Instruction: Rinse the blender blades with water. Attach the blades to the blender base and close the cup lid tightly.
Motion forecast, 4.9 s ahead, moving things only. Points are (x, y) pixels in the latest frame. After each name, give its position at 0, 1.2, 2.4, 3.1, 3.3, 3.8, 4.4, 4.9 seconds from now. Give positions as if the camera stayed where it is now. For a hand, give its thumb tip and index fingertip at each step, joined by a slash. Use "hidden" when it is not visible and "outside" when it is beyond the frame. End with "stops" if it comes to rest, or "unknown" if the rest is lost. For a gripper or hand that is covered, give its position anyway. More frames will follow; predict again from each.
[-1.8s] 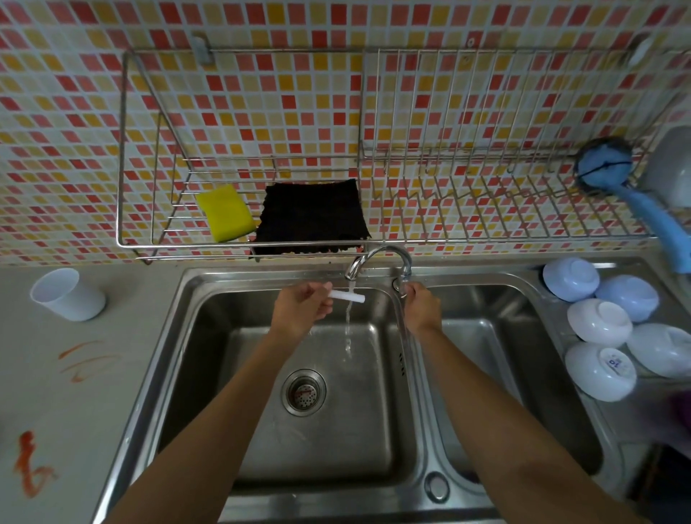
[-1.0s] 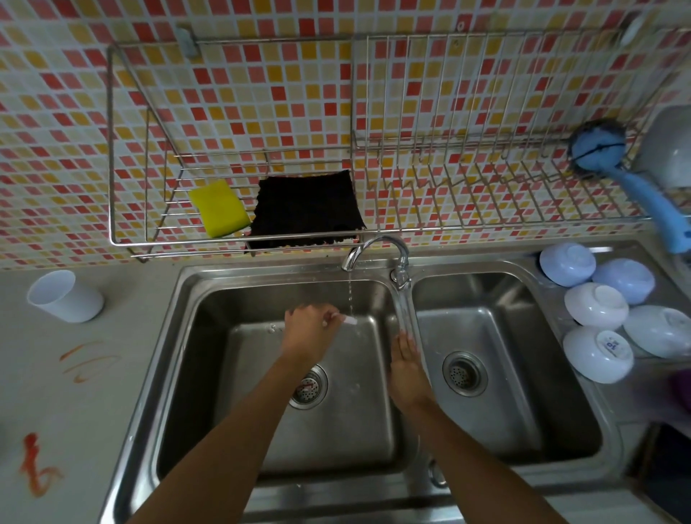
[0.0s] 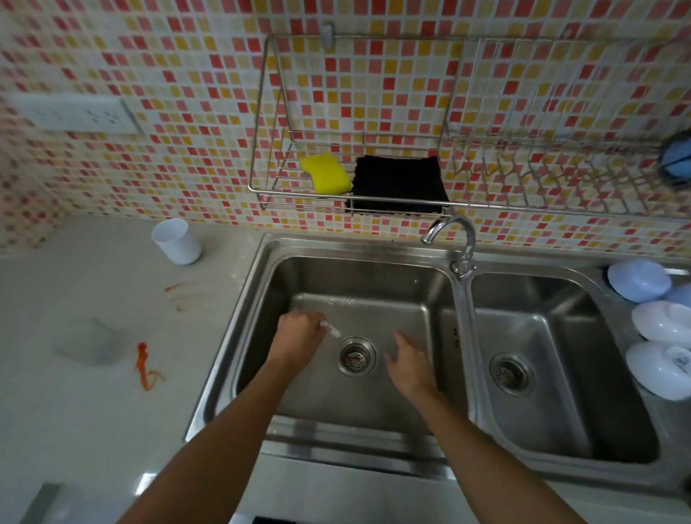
small white blade stick: (330, 328) (121, 218) (167, 235) (172, 239) (163, 239) (138, 240) (95, 303) hidden
white cylindrical blender base: (177, 242) (166, 238) (180, 239) (181, 238) (172, 234) (156, 257) (125, 299) (66, 314)
left hand: (327, 324)/(330, 330) (118, 217)/(121, 216) (161, 223)/(168, 221) (170, 229)/(176, 221) (156, 225)/(159, 219) (90, 232)/(96, 228) (84, 364)/(84, 330) (99, 360)/(83, 329)
right hand: (388, 353)/(397, 328) (155, 258)/(181, 228) (159, 250)/(189, 228) (160, 252)/(190, 229) (162, 253)/(188, 227) (143, 257)/(181, 250) (109, 284)/(151, 285) (59, 316)/(78, 281)

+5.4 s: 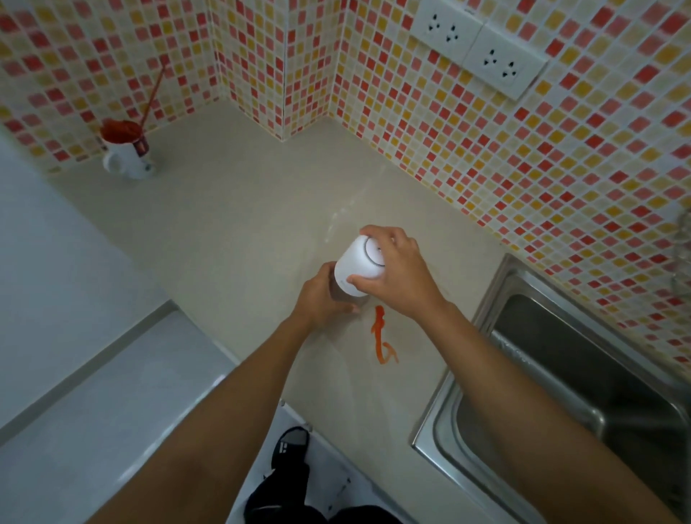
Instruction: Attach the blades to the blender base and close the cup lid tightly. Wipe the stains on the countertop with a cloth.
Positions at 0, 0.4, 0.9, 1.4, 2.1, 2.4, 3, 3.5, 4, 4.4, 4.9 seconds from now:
white cylindrical blender base: (360, 266) (353, 280) stops
black cloth: outside outside outside outside outside outside outside outside outside outside (586, 320)
left hand: (363, 309)/(342, 267) (360, 310)/(347, 264) (361, 313)/(350, 274) (360, 314)/(350, 276) (347, 241)/(342, 234) (529, 294)/(519, 265) outside outside outside outside (529, 271)/(527, 232)
right hand: (353, 278)/(364, 229) (349, 296)/(352, 250) (359, 309)/(374, 254) (357, 308)/(372, 253) (439, 293)/(436, 285) (535, 348)/(567, 311) outside outside outside outside (669, 311)/(609, 302)

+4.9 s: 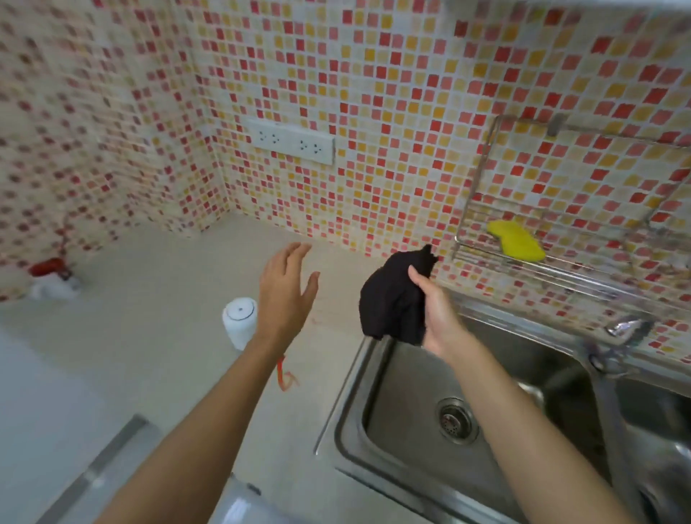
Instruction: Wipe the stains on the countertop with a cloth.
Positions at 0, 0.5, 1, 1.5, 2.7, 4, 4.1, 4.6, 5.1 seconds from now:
white cylindrical blender base: (242, 322) (243, 324) (250, 319) (239, 316) (236, 308) (234, 266) (238, 263) (212, 258) (222, 256)
black cloth: (395, 297) (298, 375) (310, 341) (294, 376) (315, 354) (278, 332) (268, 350) (257, 347) (304, 339)
left hand: (316, 272)/(305, 246) (259, 338)/(225, 315) (266, 333)/(238, 306) (257, 329)/(227, 302) (254, 325)/(225, 292) (250, 285)/(223, 261) (255, 281)/(229, 260) (238, 272)/(210, 258) (243, 272)/(217, 253)
right hand: (402, 268)/(386, 277) (289, 383)/(295, 378) (292, 343)/(301, 323) (273, 379)/(297, 356) (296, 352)/(316, 333) (256, 337)/(269, 315) (241, 362)/(253, 337) (233, 356)/(244, 330) (276, 345)/(289, 322)

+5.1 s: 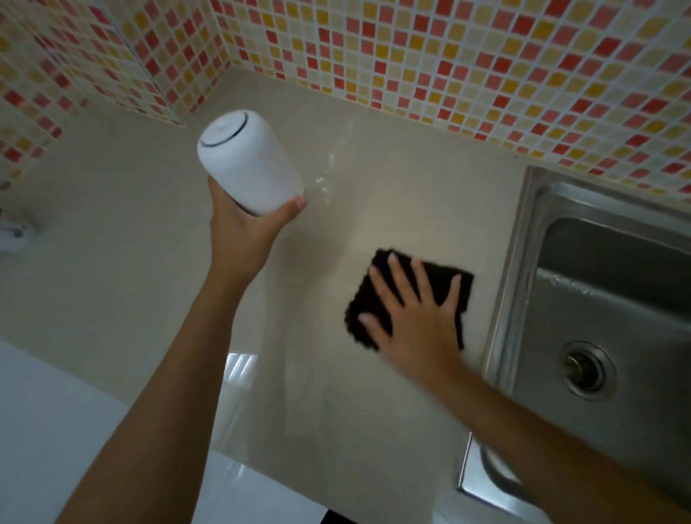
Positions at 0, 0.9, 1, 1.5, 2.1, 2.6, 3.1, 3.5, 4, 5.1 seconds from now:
white cylindrical blender base: (249, 162) (228, 152) (234, 157) (236, 158) (246, 151) (246, 145) (307, 166) (329, 180) (314, 161) (355, 247)
black cloth: (410, 300) (313, 292) (342, 218) (361, 179) (303, 340) (345, 366) (442, 320) (447, 238) (376, 304) (444, 299)
left hand: (301, 197)/(239, 157) (284, 186)/(225, 146) (289, 191)/(232, 153) (293, 194)/(239, 153) (299, 188)/(244, 145) (302, 189)/(242, 138) (358, 211)/(301, 157) (374, 223)/(319, 168) (359, 207)/(301, 150) (391, 285)/(332, 230)
right hand: (367, 311)/(378, 268) (280, 307)/(283, 267) (309, 231)/(318, 197) (334, 175)/(347, 149) (264, 366)/(267, 319) (305, 381)/(319, 332) (404, 328)/(420, 285) (408, 242)/(423, 210) (343, 325)/(341, 280) (424, 300)/(432, 276)

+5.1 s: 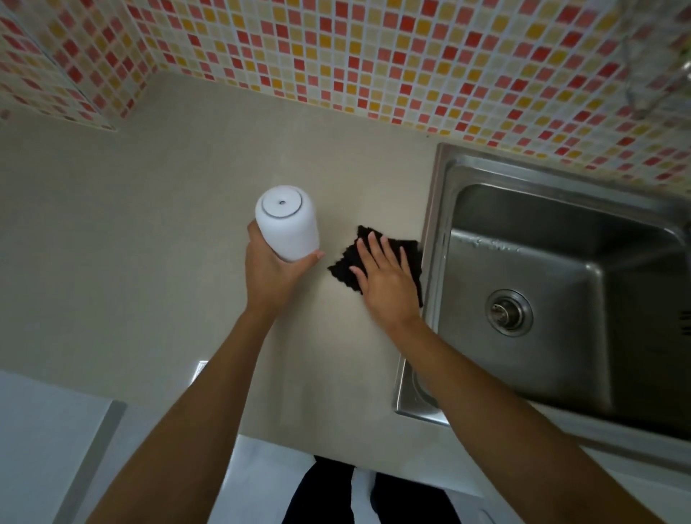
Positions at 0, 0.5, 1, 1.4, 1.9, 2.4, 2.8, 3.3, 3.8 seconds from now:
white cylindrical blender base: (287, 223) (302, 228) stops
black cloth: (376, 264) (415, 263) (454, 260) (467, 273) (654, 251) outside outside outside outside
left hand: (323, 253)/(267, 212) (334, 261)/(282, 217) (296, 302)/(280, 272) (409, 292)/(404, 247) (611, 240)/(656, 216) outside outside outside outside
right hand: (358, 265)/(365, 246) (415, 233)/(411, 244) (467, 220)/(449, 236) (485, 243)/(469, 250) (688, 292)/(654, 251) outside outside outside outside

